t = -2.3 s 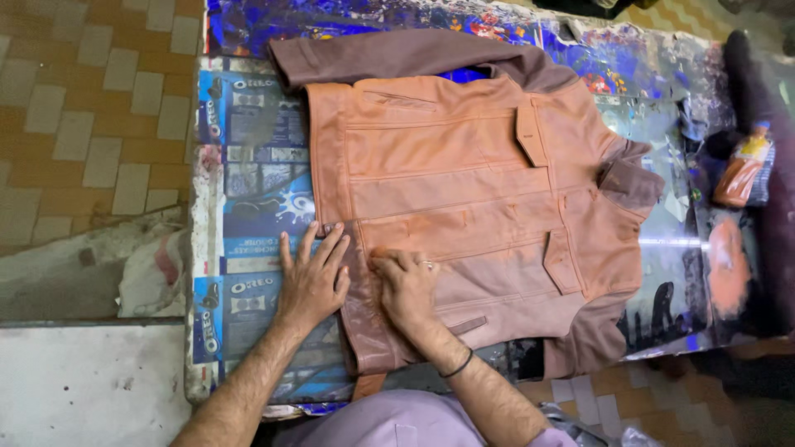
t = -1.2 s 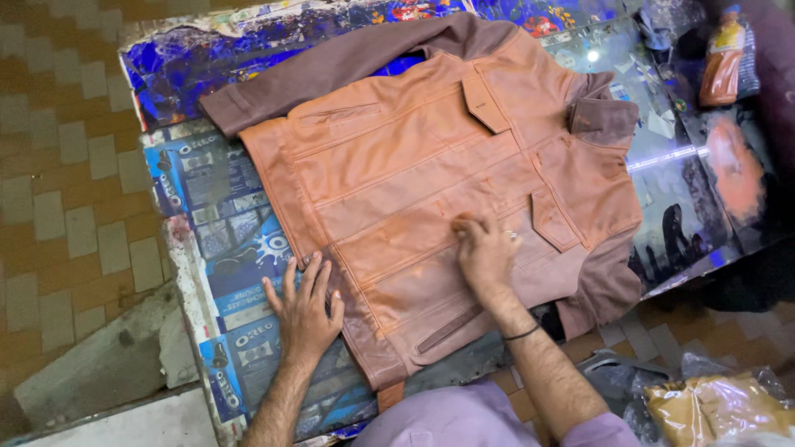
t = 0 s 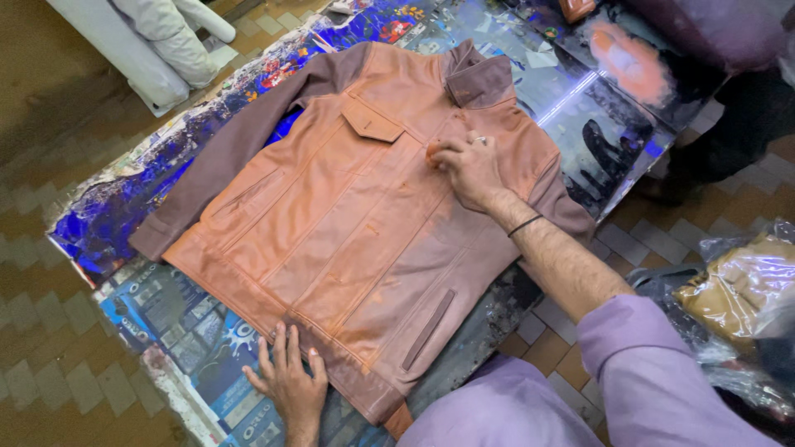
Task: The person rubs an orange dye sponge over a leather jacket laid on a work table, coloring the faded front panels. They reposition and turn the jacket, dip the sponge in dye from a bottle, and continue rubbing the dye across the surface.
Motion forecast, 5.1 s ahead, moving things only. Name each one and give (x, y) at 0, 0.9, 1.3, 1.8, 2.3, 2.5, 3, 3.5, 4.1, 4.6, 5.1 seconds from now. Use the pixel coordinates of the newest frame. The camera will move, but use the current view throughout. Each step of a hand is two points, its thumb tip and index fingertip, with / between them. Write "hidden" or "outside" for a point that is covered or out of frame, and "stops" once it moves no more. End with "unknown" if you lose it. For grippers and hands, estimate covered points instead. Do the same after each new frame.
orange dye sponge: (435, 154) (553, 198) (526, 184) (460, 172) (463, 178) (465, 179) (468, 179) (476, 207) (452, 198) (480, 179) (450, 191)
left hand: (313, 351)/(292, 328) (428, 284)/(409, 261) (471, 233)/(438, 220) (494, 226)/(448, 206) (494, 233)/(449, 210) (493, 234)/(448, 210) (488, 238)/(445, 211) (481, 244)/(443, 214) (479, 248)/(438, 217) stops
right hand: (446, 165)/(437, 166) (570, 195)/(563, 178) (532, 185)/(525, 166) (472, 179)/(461, 180) (480, 182)/(469, 185) (485, 188)/(474, 188) (484, 188)/(474, 187) (495, 208)/(482, 210) (478, 196)/(463, 203) (500, 182)/(485, 186) (475, 187)/(455, 197)

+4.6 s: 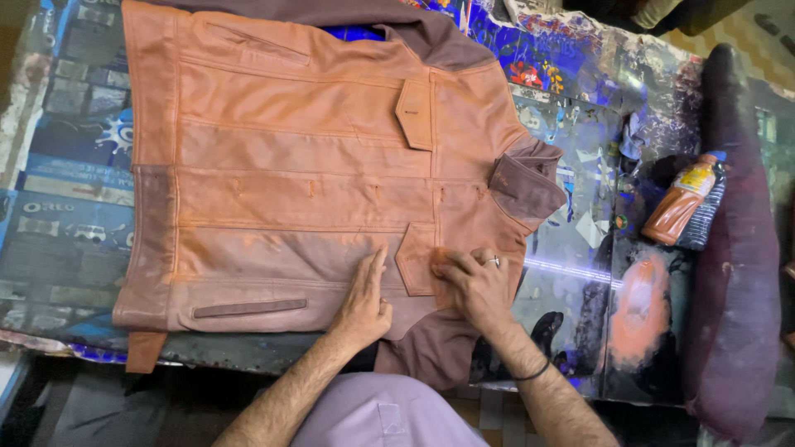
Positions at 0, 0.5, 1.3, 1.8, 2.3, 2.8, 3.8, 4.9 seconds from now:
orange dye sponge: (441, 261) (412, 242) (566, 319) (623, 349) (626, 346) (439, 231) (429, 230) (443, 248)
orange and brown leather jacket: (335, 180) (335, 180) (334, 180) (322, 175) (324, 179) (332, 179) (342, 171) (362, 181)
left hand: (381, 303)/(382, 245) (378, 300)/(381, 243) (471, 337)/(474, 282) (464, 331)/(466, 285) (481, 336)/(484, 288) (491, 340)/(504, 291) (494, 345)/(508, 303) (494, 374)/(510, 333)
right hand: (451, 280)/(438, 269) (431, 261)/(410, 251) (566, 324)/(578, 313) (635, 351)/(649, 341) (617, 340)/(631, 334) (446, 253)/(440, 240) (436, 238)/(422, 230) (450, 266)/(445, 259)

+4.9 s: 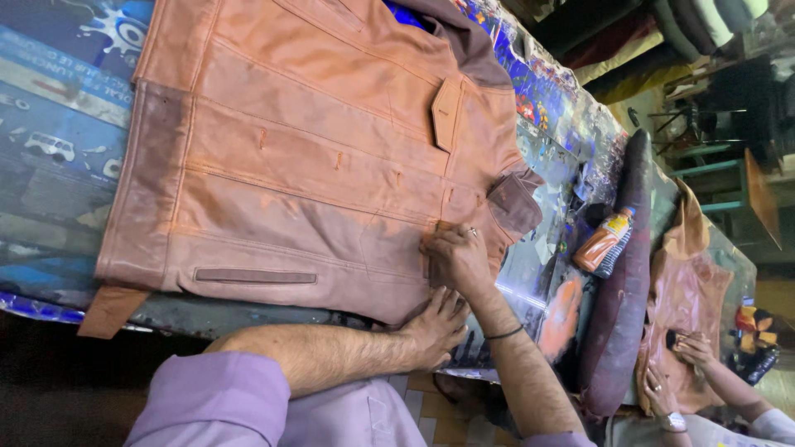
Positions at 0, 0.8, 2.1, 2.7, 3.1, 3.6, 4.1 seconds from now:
orange dye sponge: (429, 242) (425, 268) (461, 257) (445, 251) (419, 236) (399, 227) (395, 226)
left hand: (446, 361)/(464, 327) (434, 380)/(458, 359) (440, 335)/(456, 287) (408, 324)/(417, 299) (365, 310)/(369, 277) stops
right hand: (432, 260)/(428, 252) (430, 282)/(425, 272) (468, 251)/(468, 245) (457, 246)/(458, 241) (415, 245)/(419, 239) (404, 234)/(405, 226) (395, 238)/(396, 227)

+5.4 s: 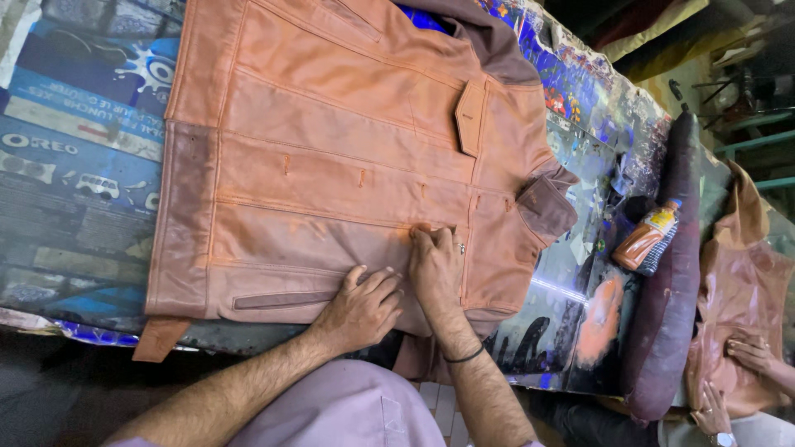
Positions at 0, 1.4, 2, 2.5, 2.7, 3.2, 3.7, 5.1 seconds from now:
orange dye sponge: (420, 231) (424, 232) (448, 236) (450, 237) (420, 237) (404, 237) (451, 239) (619, 295)
left hand: (399, 313)/(398, 294) (456, 356)/(468, 328) (448, 362)/(465, 332) (448, 359)/(464, 330) (454, 354)/(468, 334) (453, 353)/(467, 328) (445, 351)/(455, 330) (387, 302)/(392, 287)
right hand: (415, 240)/(412, 230) (426, 239)/(430, 232) (448, 246)/(452, 239) (446, 244)/(450, 236) (421, 251)/(420, 242) (411, 252)/(407, 240) (447, 250)/(452, 242) (619, 295)/(618, 289)

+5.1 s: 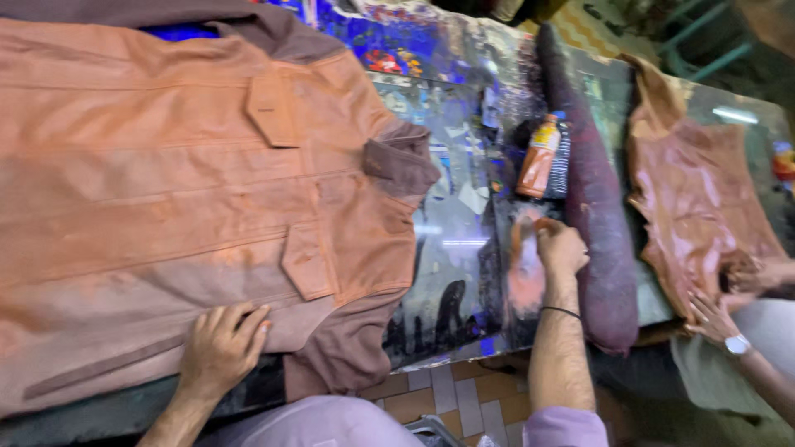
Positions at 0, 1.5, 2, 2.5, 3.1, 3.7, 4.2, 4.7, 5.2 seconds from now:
orange dye sponge: (542, 227) (253, 271) (270, 261) (283, 261) (225, 277) (219, 281) (163, 287) (167, 283) (201, 271)
left hand: (266, 326)/(266, 308) (63, 378)/(35, 289) (66, 380)/(51, 295) (66, 378)/(50, 291) (69, 376)/(52, 292) (72, 364)/(50, 287) stops
right hand: (541, 227)/(540, 221) (248, 278)/(247, 269) (262, 274)/(261, 263) (278, 271)/(285, 258) (228, 288)/(227, 276) (216, 298)/(225, 277) (164, 314)/(153, 286) (168, 308)/(156, 282) (197, 284)/(196, 270)

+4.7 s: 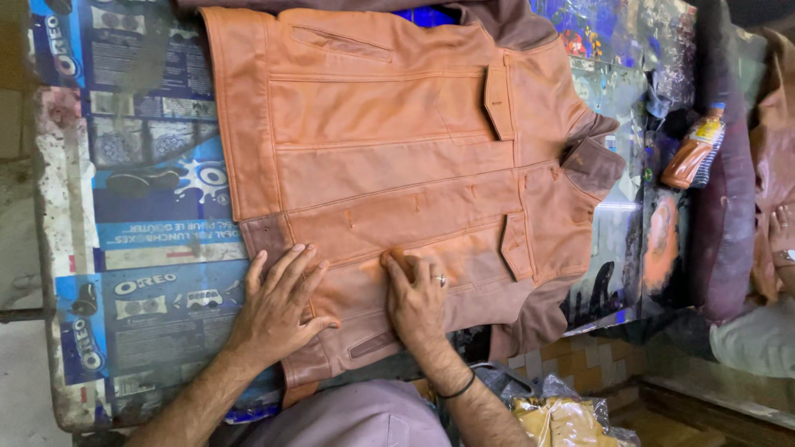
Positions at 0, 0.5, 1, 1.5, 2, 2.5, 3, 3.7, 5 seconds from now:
orange dye sponge: (393, 258) (420, 249) (415, 252) (366, 264) (383, 256) (370, 260) (344, 265) (314, 275) (431, 236)
left hand: (336, 328)/(323, 261) (339, 328)/(326, 262) (338, 327)/(323, 261) (336, 326)/(325, 261) (339, 324)/(326, 258) (340, 323)/(326, 256) (319, 318)/(308, 251) (306, 319)/(300, 246) (299, 329)/(286, 249)
right hand: (394, 279)/(386, 257) (417, 260)/(415, 247) (418, 265)/(411, 250) (367, 278)/(365, 264) (389, 272)/(382, 255) (376, 277)/(368, 260) (348, 279)/(344, 265) (323, 291)/(315, 275) (435, 262)/(424, 244)

